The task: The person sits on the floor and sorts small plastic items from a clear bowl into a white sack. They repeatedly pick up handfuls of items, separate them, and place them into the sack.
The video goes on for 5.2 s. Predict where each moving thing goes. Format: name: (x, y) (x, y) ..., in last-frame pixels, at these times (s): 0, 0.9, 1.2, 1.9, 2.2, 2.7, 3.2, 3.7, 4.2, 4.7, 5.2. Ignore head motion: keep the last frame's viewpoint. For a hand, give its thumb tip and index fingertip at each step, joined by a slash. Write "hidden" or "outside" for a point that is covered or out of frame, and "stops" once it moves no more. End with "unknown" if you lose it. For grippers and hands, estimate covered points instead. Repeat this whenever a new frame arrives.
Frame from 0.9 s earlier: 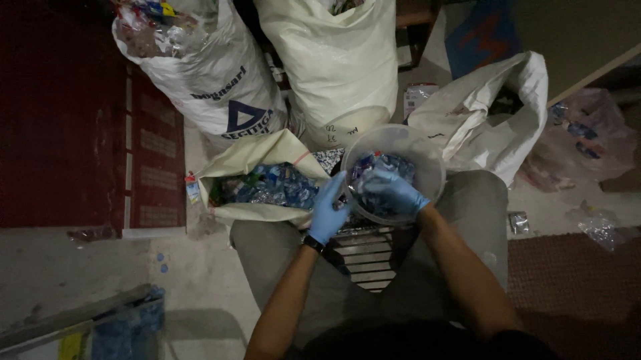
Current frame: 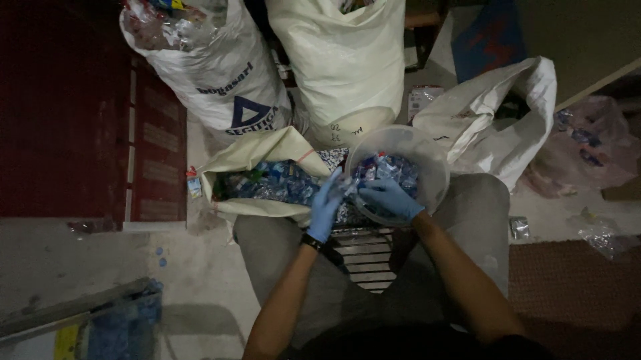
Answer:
white round plastic lid: hidden hidden hidden (379, 176) (372, 183) (372, 186) (329, 185) (290, 184) stops
left hand: (348, 192)/(346, 174) (316, 177)/(313, 160) (333, 183)/(337, 169) (359, 187)/(355, 166) (359, 191)/(357, 181) (360, 189)/(362, 180) (269, 191)/(268, 193) (317, 188)/(317, 176) (320, 189)/(322, 179) stops
right hand: (362, 192)/(368, 199) (377, 192)/(377, 186) (378, 200)/(376, 192) (393, 183)/(393, 172) (384, 185)/(383, 177) (382, 180)/(381, 176) (398, 176)/(398, 170) (391, 204)/(393, 203) (375, 196)/(376, 173) (381, 199)/(382, 195) (381, 180)/(384, 171)

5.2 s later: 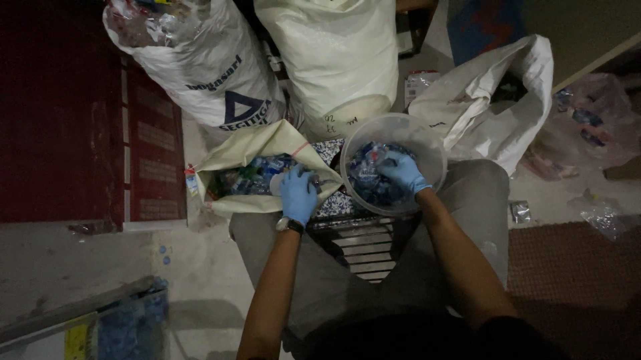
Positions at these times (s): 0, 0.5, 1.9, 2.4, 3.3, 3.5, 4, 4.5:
small clear bluish plastic piece: hidden hidden hidden (383, 155) (359, 174) (359, 178) hidden hidden
left hand: (312, 186)/(314, 177) (312, 186)/(315, 178) (313, 187)/(315, 182) (312, 186)/(316, 182) (350, 196)/(355, 175) (349, 196)/(356, 179) (294, 183)/(283, 172) (326, 185)/(330, 174)
right hand: (375, 172)/(378, 163) (372, 171)/(375, 166) (385, 159)/(384, 154) (383, 158)/(381, 154) (359, 182)/(359, 175) (355, 185)/(356, 178) (383, 174)/(381, 165) (378, 175)/(383, 172)

